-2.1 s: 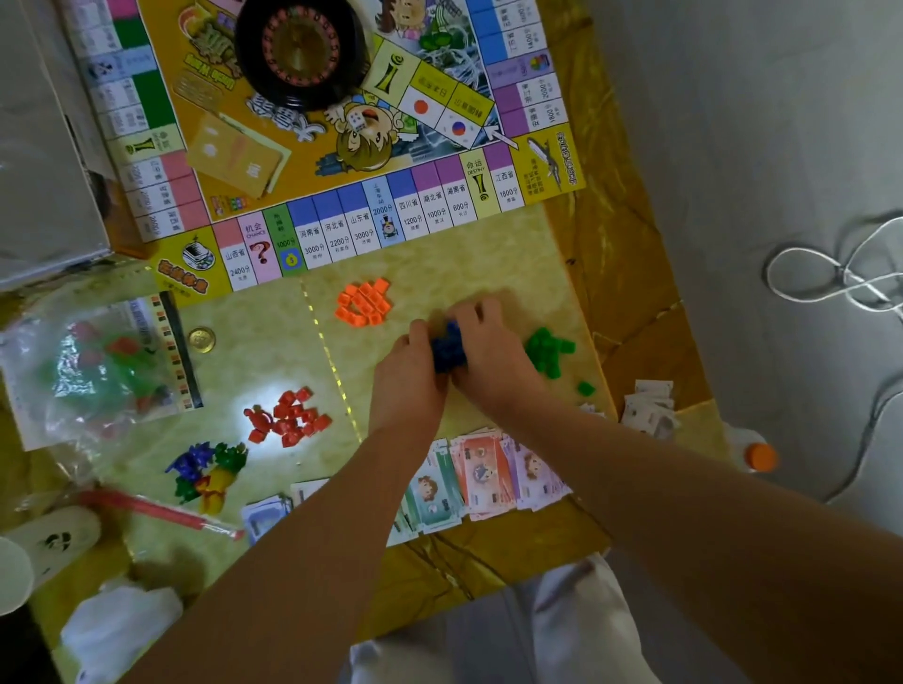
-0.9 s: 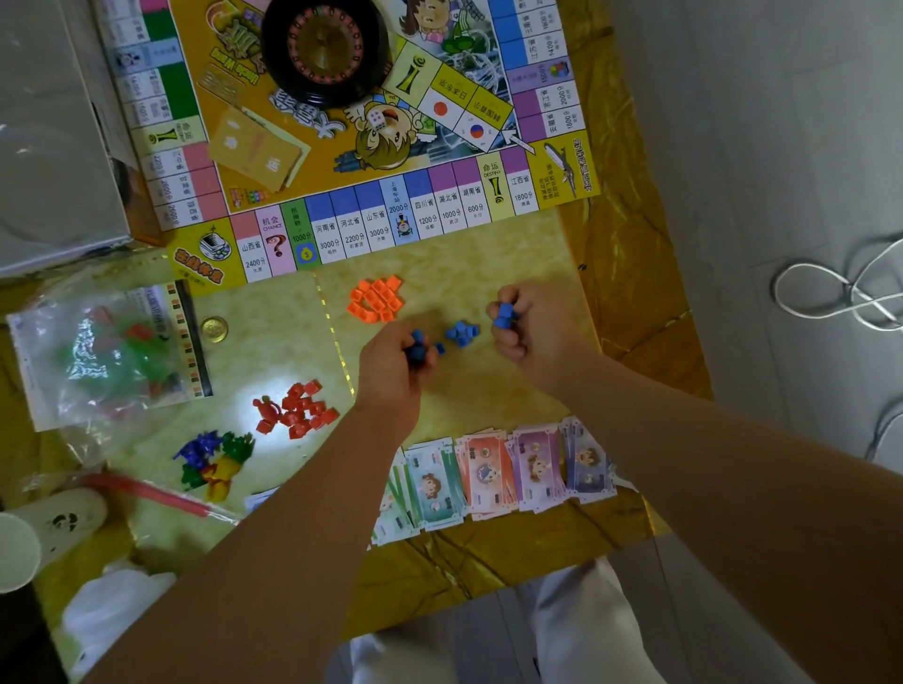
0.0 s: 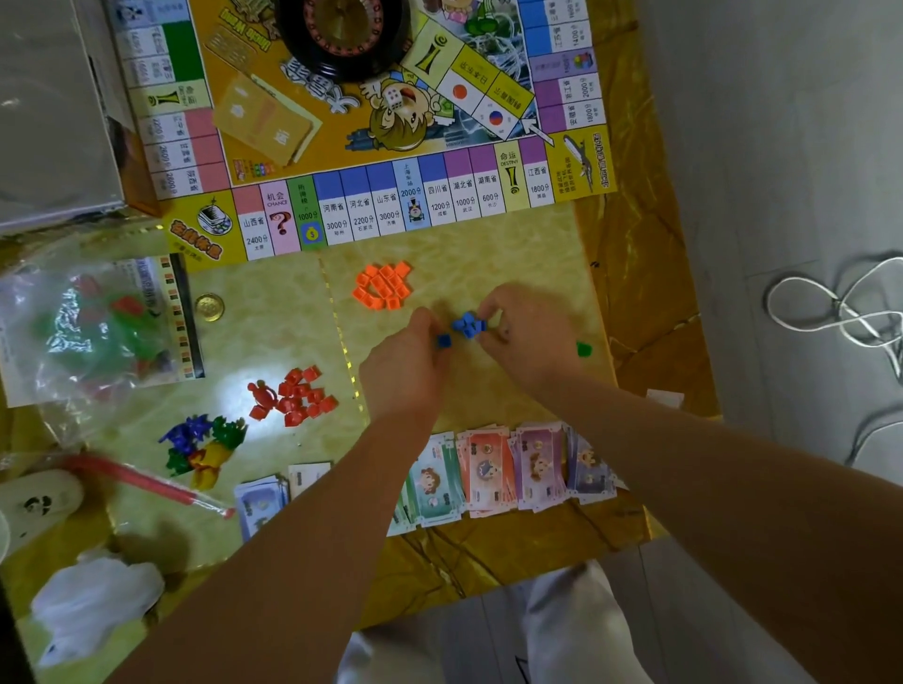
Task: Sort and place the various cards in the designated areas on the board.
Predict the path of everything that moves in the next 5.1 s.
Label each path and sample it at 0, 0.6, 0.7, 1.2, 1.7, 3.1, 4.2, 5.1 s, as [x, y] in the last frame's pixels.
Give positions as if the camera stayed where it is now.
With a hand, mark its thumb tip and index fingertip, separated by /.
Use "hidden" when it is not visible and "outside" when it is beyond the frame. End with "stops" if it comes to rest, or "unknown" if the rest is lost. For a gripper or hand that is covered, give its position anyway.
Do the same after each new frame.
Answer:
blue plastic houses: [466, 329] [464, 325] [466, 325] [462, 315] [419, 348] [579, 85] outside outside
left hand: [442, 334]/[432, 319] [430, 308]/[437, 334] [447, 310]/[441, 309] [436, 313]/[434, 328] [407, 314]/[443, 339] [513, 86]/[531, 82] outside [521, 21]/[538, 3]
right hand: [483, 329]/[483, 311] [505, 309]/[505, 332] [501, 310]/[501, 329] [486, 309]/[489, 327] [460, 282]/[504, 322] [566, 77]/[551, 83] [560, 2]/outside [593, 16]/outside

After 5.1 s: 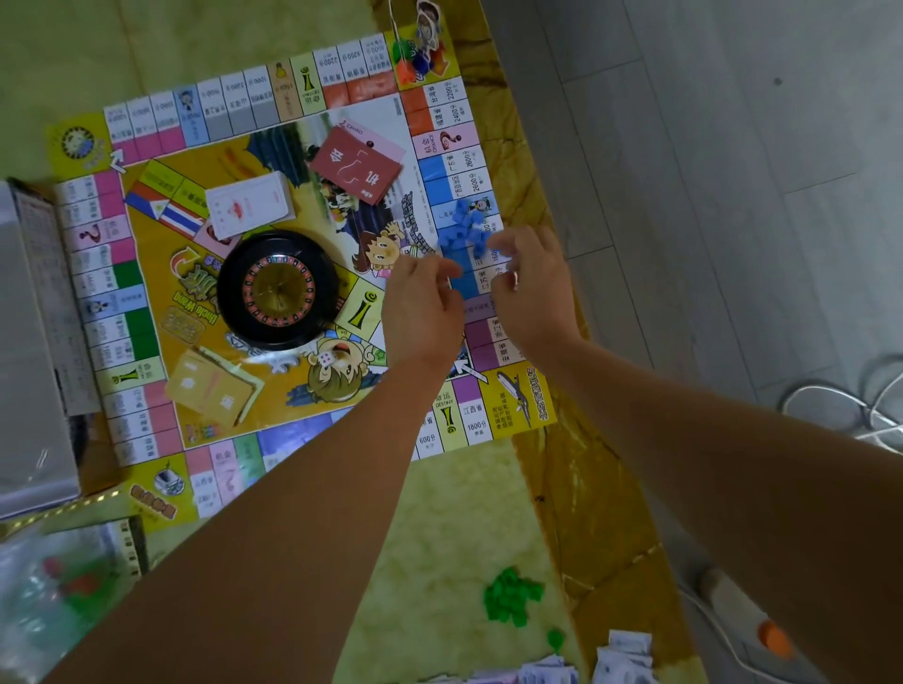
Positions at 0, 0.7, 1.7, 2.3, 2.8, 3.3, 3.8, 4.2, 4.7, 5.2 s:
green plastic houses: [512, 597] [512, 597] [528, 601] [523, 601] [543, 609] [549, 605] [549, 604] [547, 589] [549, 595] [548, 582]
left hand: [438, 289]/[455, 266] [451, 566]/[458, 538] [493, 597]/[488, 577] [460, 595]/[473, 598] [511, 625]/[502, 630] [546, 677]/[538, 643] [508, 611]/[492, 658] [516, 601]/[509, 616] [505, 566]/[519, 568] [537, 577]/[552, 558]
right hand: [508, 276]/[490, 244] [512, 537]/[501, 528] [565, 601]/[554, 614] [573, 611]/[564, 630] [521, 647]/[554, 631] [586, 621]/[576, 663] [552, 614]/[565, 625] [557, 597]/[560, 603] [592, 579]/[573, 614] [564, 579]/[560, 566]

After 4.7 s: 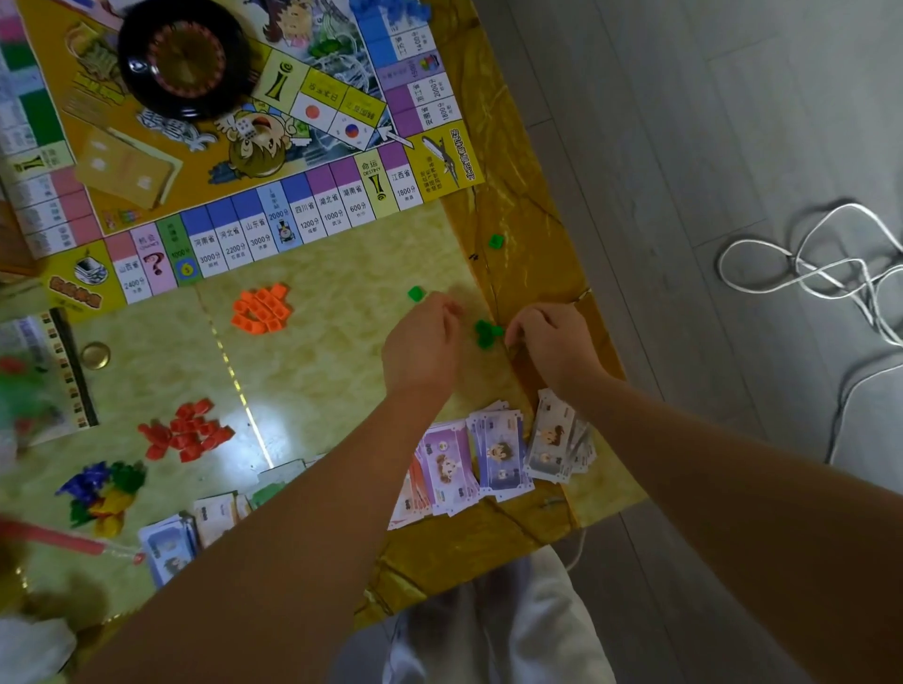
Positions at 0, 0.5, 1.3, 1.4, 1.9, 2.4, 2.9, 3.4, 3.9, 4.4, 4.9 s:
green plastic houses: [487, 334] [487, 333] [419, 294] [414, 292] [404, 294] [407, 337] [333, 383] [232, 343] [109, 216] [75, 170] [33, 108]
left hand: [441, 307]/[458, 317] [475, 323]/[490, 308] [398, 283]/[396, 275] [413, 286]/[401, 275] [393, 281]/[409, 286] [392, 297]/[414, 340] [316, 361]/[323, 367] [164, 358]/[170, 358] outside/[8, 187] outside outside
right hand: [527, 318]/[508, 339] [502, 327]/[498, 317] [524, 230]/[519, 242] [504, 228]/[508, 219] [504, 244]/[496, 257] [457, 328]/[517, 355] [417, 317]/[417, 347] [241, 296]/[237, 321] [73, 183]/[46, 202] [33, 139]/[32, 166] [20, 79]/[26, 99]

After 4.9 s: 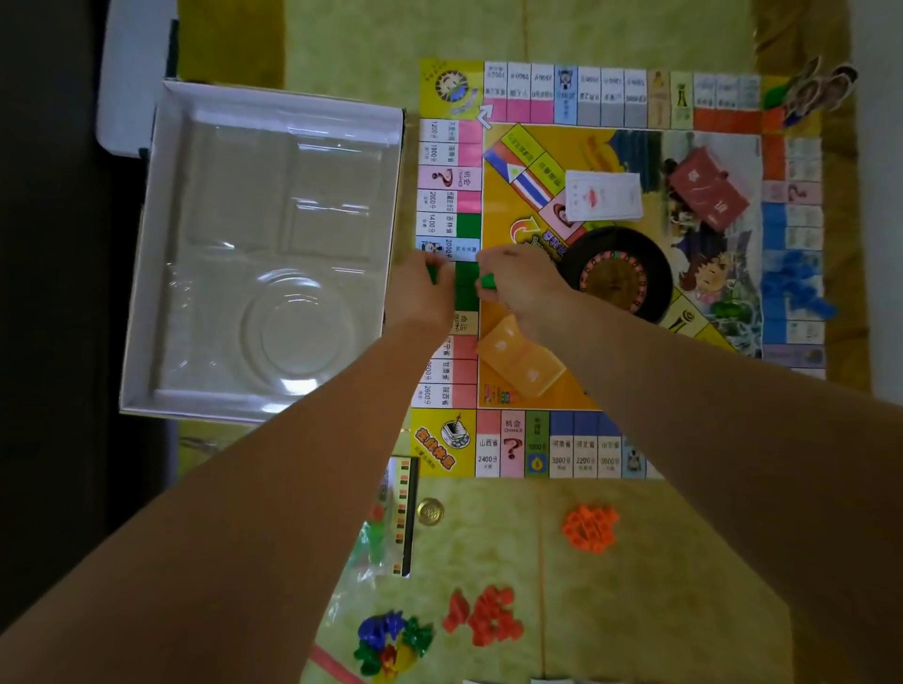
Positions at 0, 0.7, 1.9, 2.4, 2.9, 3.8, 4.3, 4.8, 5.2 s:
green plastic houses: [466, 279] [466, 261] [462, 267] stops
red plastic pawn: [456, 609] [456, 609] [456, 609] hidden hidden [459, 626] [455, 647] [418, 661] [428, 682]
left hand: [442, 259]/[442, 264] [441, 287]/[448, 243] [487, 390]/[500, 376] [471, 581]/[483, 562] [447, 654]/[460, 589] [452, 624]/[458, 598] [465, 628]/[463, 623] [420, 631]/[421, 603] [470, 643]/[463, 641]
right hand: [485, 270]/[475, 281] [501, 263]/[482, 236] [536, 380]/[521, 381] [539, 574]/[520, 569] [512, 650]/[505, 567] [510, 608]/[511, 604] [540, 608]/[517, 630] [486, 648]/[510, 611] [505, 634]/[514, 620]

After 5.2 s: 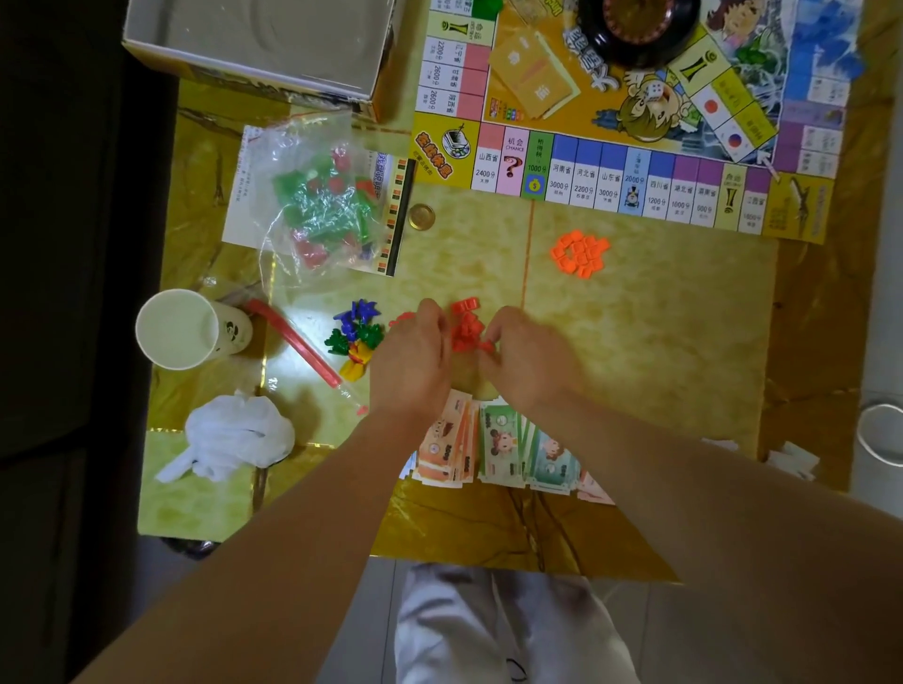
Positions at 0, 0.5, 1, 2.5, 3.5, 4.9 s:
red plastic houses: [467, 324] [467, 314] [468, 311] [471, 308] [473, 302] [478, 295]
left hand: [445, 319]/[439, 326] [447, 331]/[440, 325] [428, 345]/[438, 352] [448, 334]/[470, 346] [466, 288]/[434, 287] [499, 288]/[472, 300]
right hand: [480, 343]/[491, 335] [519, 318]/[503, 336] [490, 319]/[495, 309] [577, 359]/[597, 398] [502, 295]/[504, 311] [547, 307]/[538, 332]

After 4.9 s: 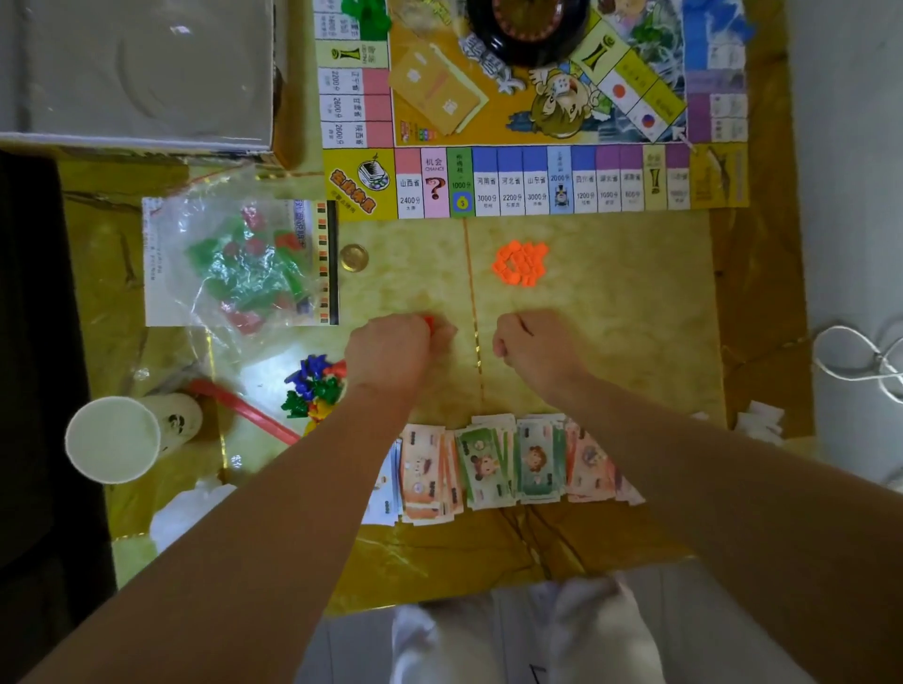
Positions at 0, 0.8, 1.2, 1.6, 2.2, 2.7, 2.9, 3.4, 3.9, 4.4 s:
red plastic houses: [430, 324] [506, 284] [540, 212] [563, 115] outside outside outside outside stops
left hand: [450, 315]/[426, 329] [511, 251]/[565, 270] [552, 161]/[606, 166] [554, 55]/[575, 55] outside outside outside outside outside [486, 185]/[487, 183]
right hand: [501, 323]/[496, 352] [572, 244]/[560, 258] [599, 175]/[583, 176] [604, 63]/[594, 63] outside outside outside outside outside [564, 180]/[549, 198]

